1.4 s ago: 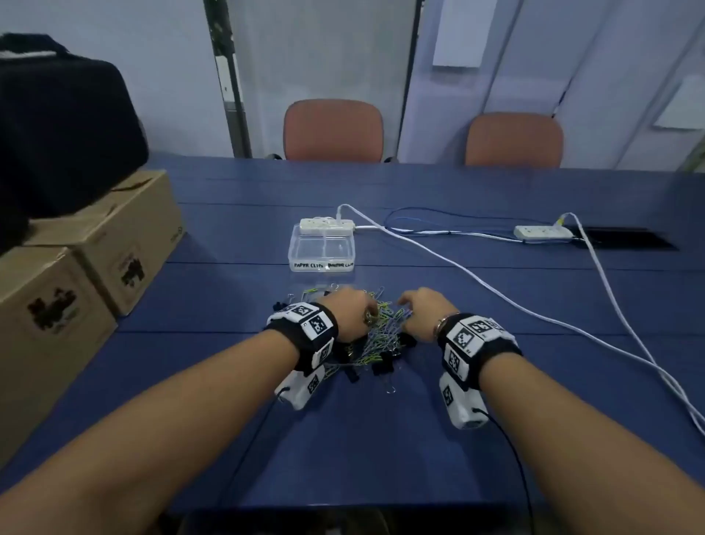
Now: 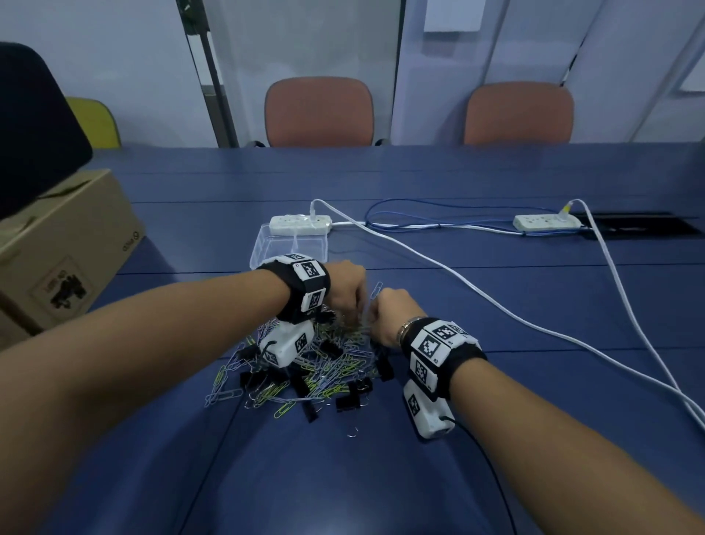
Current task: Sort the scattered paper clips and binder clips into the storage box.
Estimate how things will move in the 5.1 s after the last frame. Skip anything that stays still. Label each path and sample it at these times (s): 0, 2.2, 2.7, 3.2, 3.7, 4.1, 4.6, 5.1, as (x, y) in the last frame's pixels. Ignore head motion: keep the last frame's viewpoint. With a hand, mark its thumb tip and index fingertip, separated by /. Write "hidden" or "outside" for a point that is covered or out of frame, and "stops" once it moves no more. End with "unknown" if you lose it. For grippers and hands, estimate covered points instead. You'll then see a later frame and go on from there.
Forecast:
small bunch of paper clips: (371, 302) (270, 259) stops
left hand: (349, 323)/(356, 319) (224, 223)/(235, 223) (292, 272)/(304, 267) (292, 335)/(305, 322) (282, 325)/(285, 318) (297, 343)/(322, 327) (310, 345)/(318, 330) (303, 337)/(300, 329)
right hand: (379, 329)/(374, 331) (264, 228)/(273, 226) (344, 258)/(340, 257) (363, 329)/(348, 326) (327, 337)/(329, 323) (338, 345)/(342, 342) (365, 290)/(386, 298) (340, 304)/(336, 306)

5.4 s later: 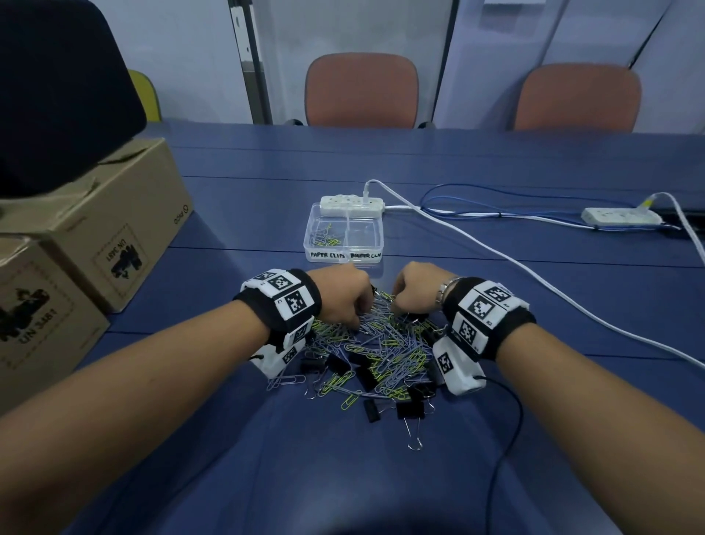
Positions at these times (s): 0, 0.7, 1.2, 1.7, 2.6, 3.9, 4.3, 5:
bunch of silver paper clips: hidden (367, 306) (358, 260) (362, 212) (336, 255) (329, 155) (327, 214) hidden
bunch of yellow and silver paper clips: hidden (386, 310) (404, 272) (408, 245) (398, 277) (378, 217) (363, 169) (321, 229)
left hand: (361, 324)/(362, 315) (359, 315)/(352, 310) (352, 267)/(349, 262) (359, 218)/(358, 215) (330, 263)/(324, 258) (326, 170)/(320, 167) (330, 208)/(327, 205) (278, 205)/(284, 203)
right hand: (390, 311)/(398, 307) (384, 319)/(393, 312) (402, 269)/(407, 272) (405, 247)/(412, 251) (391, 273)/(396, 278) (374, 213)/(375, 219) (362, 171)/(364, 177) (321, 211)/(330, 216)

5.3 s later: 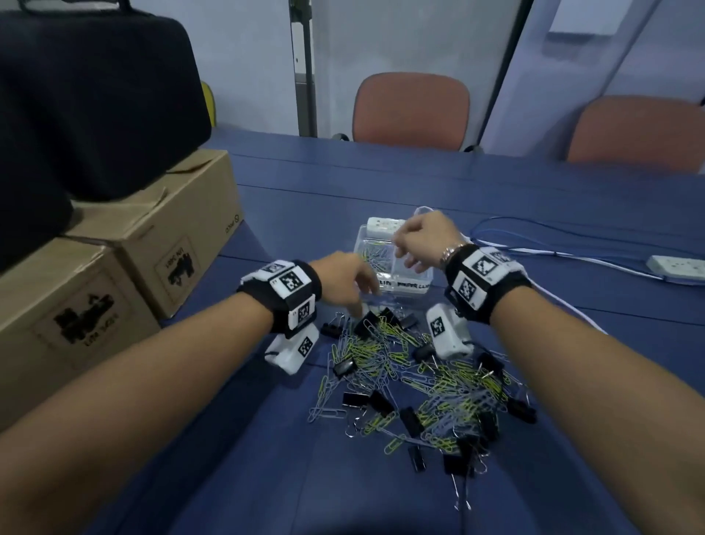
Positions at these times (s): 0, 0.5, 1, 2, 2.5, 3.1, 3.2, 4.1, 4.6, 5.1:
bunch of silver paper clips: hidden hidden hidden hidden hidden hidden hidden (431, 348) (385, 237) (377, 252)
bunch of yellow and silver paper clips: hidden hidden hidden hidden hidden hidden (461, 387) (481, 357) (463, 261) (412, 217)
black binder clip: (365, 327) (360, 312) (332, 308) hidden hidden (318, 317) stops
black binder clip: hidden (398, 322) (427, 317) (480, 346) stops
left hand: (360, 316)/(375, 296) (358, 335)/(364, 308) (332, 328)/(329, 305) (383, 371)/(392, 332) (365, 371)/(380, 343) (466, 425)/(434, 390) (453, 416)/(435, 392) (421, 347)/(422, 337) (391, 235)/(389, 229) (378, 251)/(377, 247)
right hand: (401, 240)/(394, 246) (413, 326)/(389, 312) (429, 303)/(423, 299) (487, 335)/(472, 317) (510, 381)/(495, 365) (467, 407)/(463, 370) (469, 403)/(465, 374) (492, 369)/(488, 355) (465, 271)/(466, 263) (410, 218)/(414, 212)

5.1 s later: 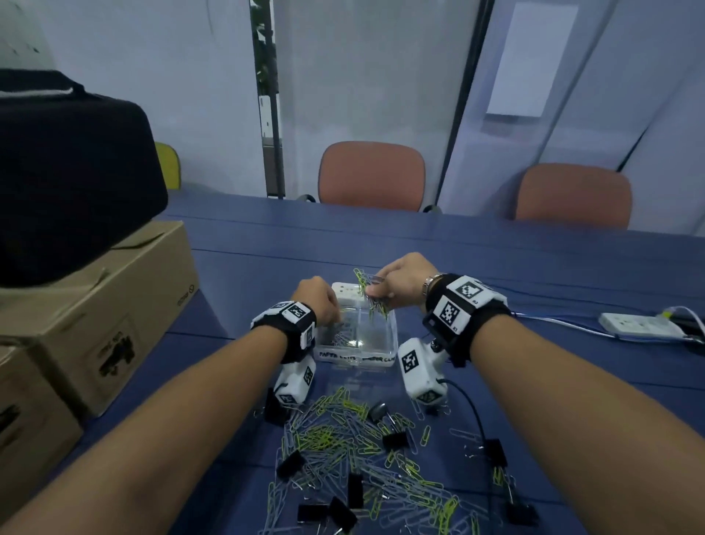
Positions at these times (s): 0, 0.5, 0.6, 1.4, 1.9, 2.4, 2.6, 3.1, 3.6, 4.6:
bunch of yellow and silver paper clips: (371, 291) (331, 324) (331, 329) hidden hidden hidden hidden hidden hidden hidden
black binder clip: (291, 466) (291, 466) (291, 466) (291, 466) (291, 466) (283, 456) (242, 448) hidden hidden hidden
black binder clip: (395, 440) (395, 440) (395, 440) (395, 440) (389, 442) (398, 423) (430, 434) hidden hidden hidden
left hand: (341, 323)/(339, 318) (307, 301)/(308, 294) (305, 303)/(305, 297) (271, 421)/(276, 402) (277, 440)/(293, 419) (285, 456)/(301, 435) (253, 431)/(271, 431) (315, 478)/(305, 389) (304, 453)/(317, 409) (308, 415)/(314, 399)
right hand: (370, 292)/(373, 286) (325, 309)/(336, 303) (326, 313)/(338, 311) (379, 421)/(378, 410) (383, 462)/(391, 436) (396, 443)/(398, 432) (436, 454)/(433, 441) (348, 448)/(361, 396) (345, 441)/(342, 405) (402, 413)/(385, 416)

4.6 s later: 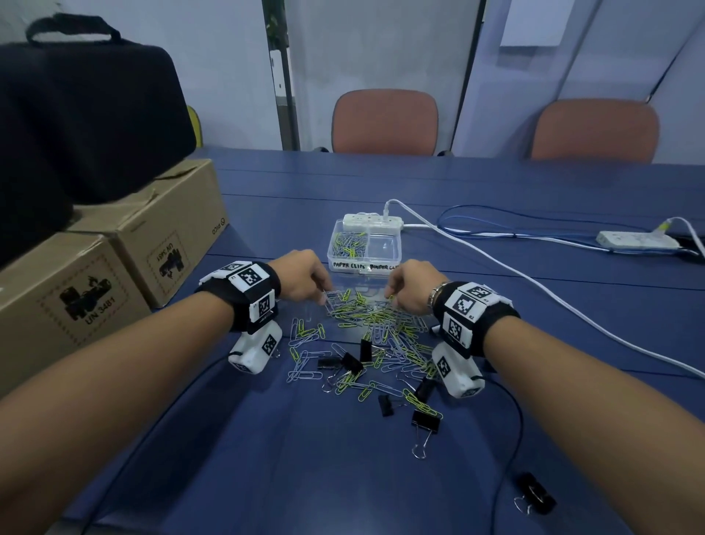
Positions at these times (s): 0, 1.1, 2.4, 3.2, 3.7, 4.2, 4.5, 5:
bunch of mixed paper clips: (332, 298) (349, 239) hidden hidden hidden hidden hidden hidden
bunch of mixed paper clips: (389, 301) (410, 252) (340, 238) hidden hidden hidden hidden hidden
left hand: (324, 300)/(329, 290) (345, 227)/(343, 229) (311, 247)/(317, 247) (300, 372)/(328, 314) (308, 377)/(314, 322) (314, 345)/(318, 317) (318, 334)/(319, 320) (318, 326)/(319, 317)
right hand: (401, 297)/(387, 300) (410, 247)/(404, 239) (370, 236)/(352, 245) (365, 307)/(358, 306) (360, 313)/(343, 306) (338, 337)/(344, 299) (355, 320)/(351, 307) (367, 310)/(364, 312)

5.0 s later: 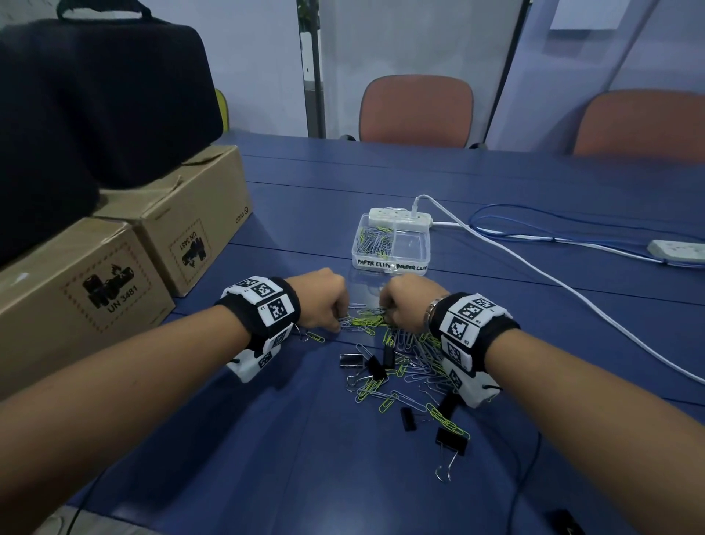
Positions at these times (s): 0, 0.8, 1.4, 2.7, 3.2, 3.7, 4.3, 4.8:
small bunch of silver paper clips: (345, 322) (381, 235) (381, 230) hidden hidden hidden hidden hidden
small bunch of yellow paper clips: (378, 318) (419, 262) (427, 241) hidden hidden hidden hidden hidden
left hand: (340, 328)/(341, 318) (375, 244)/(368, 242) (388, 236)/(370, 228) (316, 327)/(327, 319) (338, 323)/(344, 316) (384, 314)/(370, 301) (408, 331)/(385, 305) (408, 340)/(411, 311)
right hand: (392, 314)/(388, 315) (421, 273)/(425, 276) (428, 246)/(430, 247) (344, 290)/(344, 293) (412, 290)/(409, 296) (459, 307)/(448, 318) (421, 326)/(435, 314) (435, 345)/(428, 322)

